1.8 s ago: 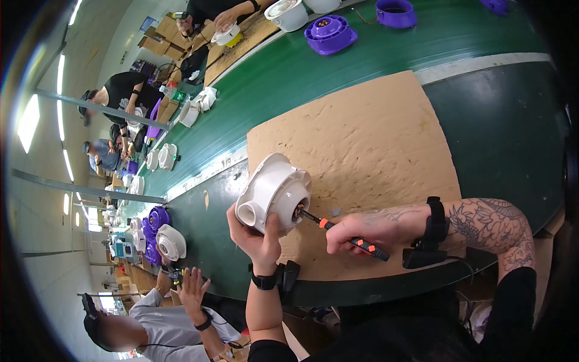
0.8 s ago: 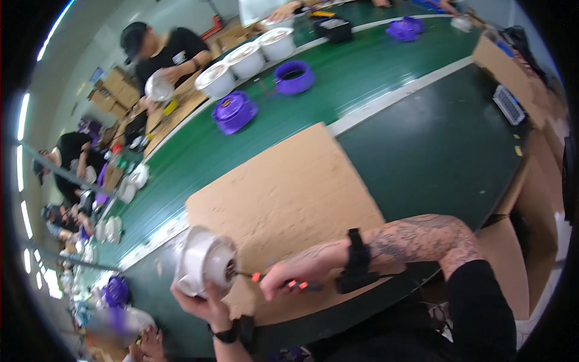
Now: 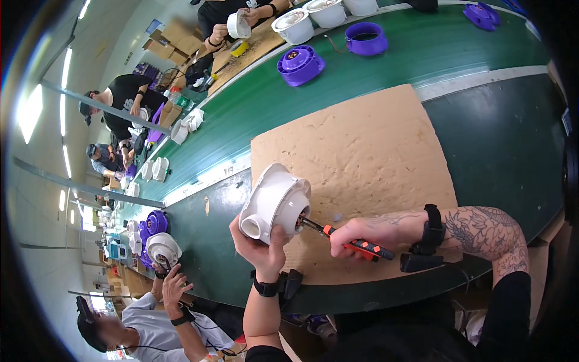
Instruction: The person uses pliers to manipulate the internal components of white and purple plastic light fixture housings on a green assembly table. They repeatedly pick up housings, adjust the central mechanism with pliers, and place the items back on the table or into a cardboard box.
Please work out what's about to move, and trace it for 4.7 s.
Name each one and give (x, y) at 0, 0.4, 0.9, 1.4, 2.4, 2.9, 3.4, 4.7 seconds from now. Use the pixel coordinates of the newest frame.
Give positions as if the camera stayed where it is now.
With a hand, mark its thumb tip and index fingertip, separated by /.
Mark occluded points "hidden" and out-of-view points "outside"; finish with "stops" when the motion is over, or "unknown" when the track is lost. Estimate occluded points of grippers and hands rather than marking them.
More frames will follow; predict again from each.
orange and black pliers: (342, 237) (340, 236) (342, 245) (349, 235) (360, 178) (357, 178) stops
white plastic housing: (276, 205) (278, 203) (276, 205) (256, 197) (229, 289) stops
white plastic housing: (238, 24) (238, 24) (238, 24) (238, 24) (214, 139) (217, 148) (241, 135) (224, 146)
left hand: (279, 226)/(249, 209) (265, 217)/(250, 200) (277, 226)/(247, 208) (231, 196)/(235, 190) (239, 154)/(232, 153) (222, 157)/(216, 149) (232, 164)/(231, 158) (230, 159)/(216, 159)
right hand: (329, 250)/(349, 252) (324, 247)/(336, 255) (336, 259)/(355, 256) (344, 251)/(356, 245) (360, 180)/(362, 201) (358, 179)/(359, 201) (357, 174)/(358, 196) (364, 177)/(354, 200)

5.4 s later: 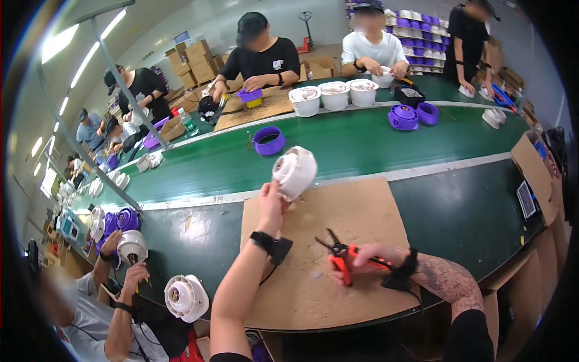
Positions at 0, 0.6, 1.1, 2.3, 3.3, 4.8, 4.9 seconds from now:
orange and black pliers: (346, 254) (370, 249) (378, 274) (336, 240) (354, 244) (363, 232) (364, 231)
white plastic housing: (295, 173) (306, 204) (297, 211) (292, 213) (295, 219) (296, 205) (296, 205)
small green socket with wires: hidden hidden hidden (321, 217) (355, 222) (319, 228) (317, 228)
left hand: (275, 180)/(279, 186) (287, 193)/(275, 181) (277, 206)/(267, 196) (279, 225)/(266, 212) (292, 234)/(279, 213) (307, 234)/(303, 225) (306, 235)/(301, 227)
right hand: (354, 265)/(333, 270) (371, 261)/(382, 261) (378, 281)/(374, 262) (353, 256)/(350, 243) (362, 260)/(371, 265) (373, 241)/(363, 253) (374, 239)/(363, 252)

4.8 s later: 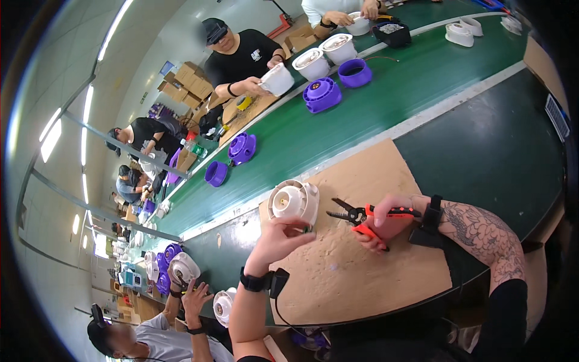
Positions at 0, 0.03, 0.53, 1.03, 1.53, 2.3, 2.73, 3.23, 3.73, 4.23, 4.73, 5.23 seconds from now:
orange and black pliers: (364, 218) (365, 217) (362, 215) (361, 215) (361, 215) (362, 211) (356, 223) (356, 220) (358, 227) (357, 227) (357, 230) (353, 222)
white plastic housing: (293, 204) (293, 204) (256, 163) (200, 196) stops
purple plastic housing: (322, 95) (322, 95) (322, 95) (322, 95) (310, 100) (332, 179) (307, 190) (312, 184) (318, 185) (319, 186) (305, 192) (308, 186)
small green socket with wires: (308, 230) (309, 229) (274, 163) (266, 165) (254, 168) stops
small green socket with wires: hidden hidden hidden hidden hidden (328, 172) (320, 201) (325, 202) (334, 201) (336, 202) (328, 205) (333, 198)
left hand: (312, 230)/(308, 220) (312, 230)/(308, 221) (282, 168)/(272, 164) (278, 144)/(259, 136) (310, 121)/(292, 117) (304, 179)/(294, 167) (290, 207)/(270, 188) (296, 216)/(268, 194) (301, 223)/(276, 199) (303, 220)/(278, 198) (302, 217)/(275, 206) (302, 205)/(279, 198)
right hand: (376, 227)/(369, 240) (376, 225)/(370, 239) (372, 222)/(369, 237) (372, 223)/(366, 239) (370, 222)/(365, 238) (374, 217)/(368, 234) (357, 235)/(362, 241) (356, 228)/(360, 236) (346, 238)/(360, 242) (347, 240)/(362, 241) (350, 243)/(361, 247) (347, 229)/(359, 237)

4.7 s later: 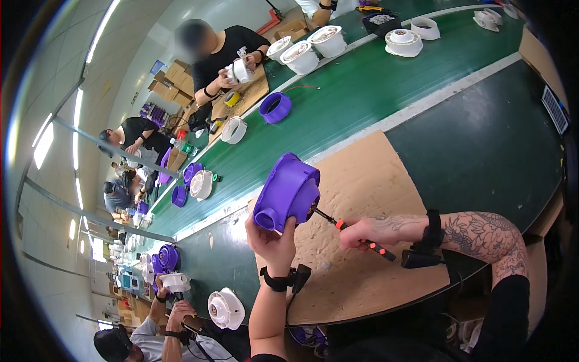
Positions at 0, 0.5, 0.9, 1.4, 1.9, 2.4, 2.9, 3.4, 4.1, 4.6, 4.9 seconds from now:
orange and black pliers: (349, 230) (345, 221) (342, 253) (353, 224) (350, 223) (343, 225) (339, 229) (336, 218) (340, 217) (352, 214) (354, 213)
purple plastic housing: (288, 193) (285, 186) (229, 195) (225, 91) stops
white plastic housing: (404, 43) (404, 43) (404, 43) (404, 43) (404, 43) (404, 43) (404, 43) (404, 43) (339, 74) (274, 203) (258, 206)
small green socket with wires: (313, 207) (307, 199) (288, 237) (331, 200) (302, 209) (276, 175) hidden hidden (221, 184) stops
left hand: (291, 216)/(262, 206) (290, 204)/(266, 197) (225, 202)/(221, 200) (257, 198)/(253, 194) (297, 221)/(295, 215) (283, 174)/(275, 172) (304, 125)/(293, 110) (348, 93)/(339, 69) (313, 123)/(299, 123) (288, 207)/(273, 196) (283, 209)/(274, 194)
right hand: (342, 244)/(354, 248) (338, 229)/(351, 237) (341, 268)/(353, 266) (364, 233)/(358, 244) (363, 233)/(355, 245) (354, 233)/(348, 244) (340, 236)/(342, 248) (338, 224)/(339, 242) (346, 225)/(343, 234) (362, 226)/(353, 237) (368, 226)/(356, 236)

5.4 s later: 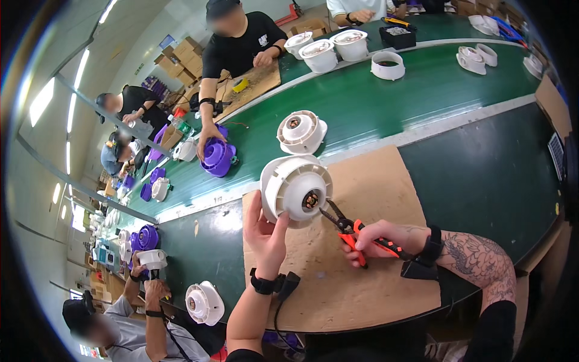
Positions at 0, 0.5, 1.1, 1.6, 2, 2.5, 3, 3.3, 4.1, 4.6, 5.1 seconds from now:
orange and black pliers: (353, 231) (351, 234) (362, 236) (360, 226) (380, 197) (381, 216) (371, 227) (365, 240) (359, 241) (362, 247) (363, 254)
white plastic housing: (296, 190) (310, 188) (309, 188) (306, 184) (330, 183) (345, 180) stops
white plastic housing: (301, 132) (301, 132) (301, 132) (301, 132) (301, 132) (265, 149) (286, 144) (296, 146) (304, 256) (322, 249) (316, 244)
small green socket with wires: (294, 122) (294, 122) (294, 122) (294, 122) (294, 122) (254, 140) (275, 136) (294, 136) (361, 275) (456, 266) (443, 252)
left hand: (286, 214)/(259, 190) (295, 224)/(264, 194) (311, 224)/(281, 199) (305, 219)/(280, 202) (291, 179)/(294, 190) (254, 155)/(251, 154) (280, 149)/(278, 144) (279, 145)/(272, 138) (292, 273)/(255, 253) (309, 272)/(269, 248) (309, 265)/(280, 238)
right hand: (358, 246)/(350, 249) (353, 244)/(350, 247) (349, 246)/(360, 252) (356, 246)/(370, 239) (376, 211)/(382, 215) (382, 237)/(386, 220) (379, 239)/(375, 231) (372, 254)/(362, 241) (384, 250)/(370, 218) (381, 254)/(376, 230) (376, 273)/(376, 254)

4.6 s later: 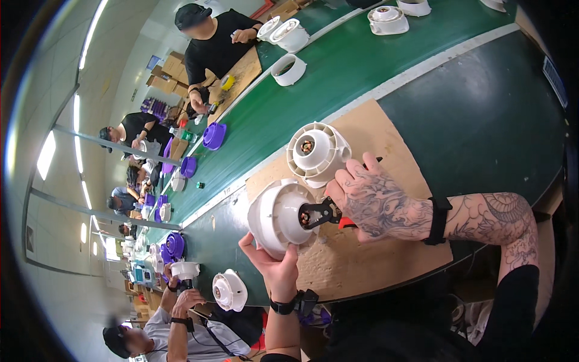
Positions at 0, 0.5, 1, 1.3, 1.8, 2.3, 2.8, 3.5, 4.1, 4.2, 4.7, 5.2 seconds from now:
orange and black pliers: (339, 213) (342, 219) (358, 194) (355, 209) (355, 193) (358, 196) (360, 197) (367, 158) (355, 181) (356, 174) (364, 170) (375, 174)
white plastic housing: (318, 154) (318, 154) (318, 154) (318, 154) (318, 154) (318, 154) (318, 154) (309, 159) (296, 161) (293, 160) (292, 148) (297, 144)
white plastic housing: (282, 218) (281, 215) (271, 203) (278, 190) (278, 190) (239, 139) (231, 135) stops
small green socket with wires: (305, 217) (316, 208) (313, 162) (291, 196) (282, 211) (257, 138) (250, 110) stops
left hand: (295, 243)/(257, 227) (292, 236)/(262, 216) (247, 215)/(250, 205) (293, 226)/(273, 195) (300, 216)/(295, 212) (270, 139)/(265, 141) (293, 129)/(290, 129) (299, 169)/(272, 139) (281, 172)/(263, 155) (281, 171)/(258, 154) (295, 170)/(252, 147) (302, 169)/(254, 141)
right hand: (363, 217)/(348, 193) (357, 236)/(357, 217) (359, 214)/(361, 208) (366, 227)/(361, 226) (377, 201)/(359, 219) (380, 201)/(364, 221) (377, 205)/(365, 220) (363, 171)/(351, 163) (366, 195)/(361, 182) (369, 199)/(364, 184) (377, 201)/(379, 188) (374, 192)/(377, 193)

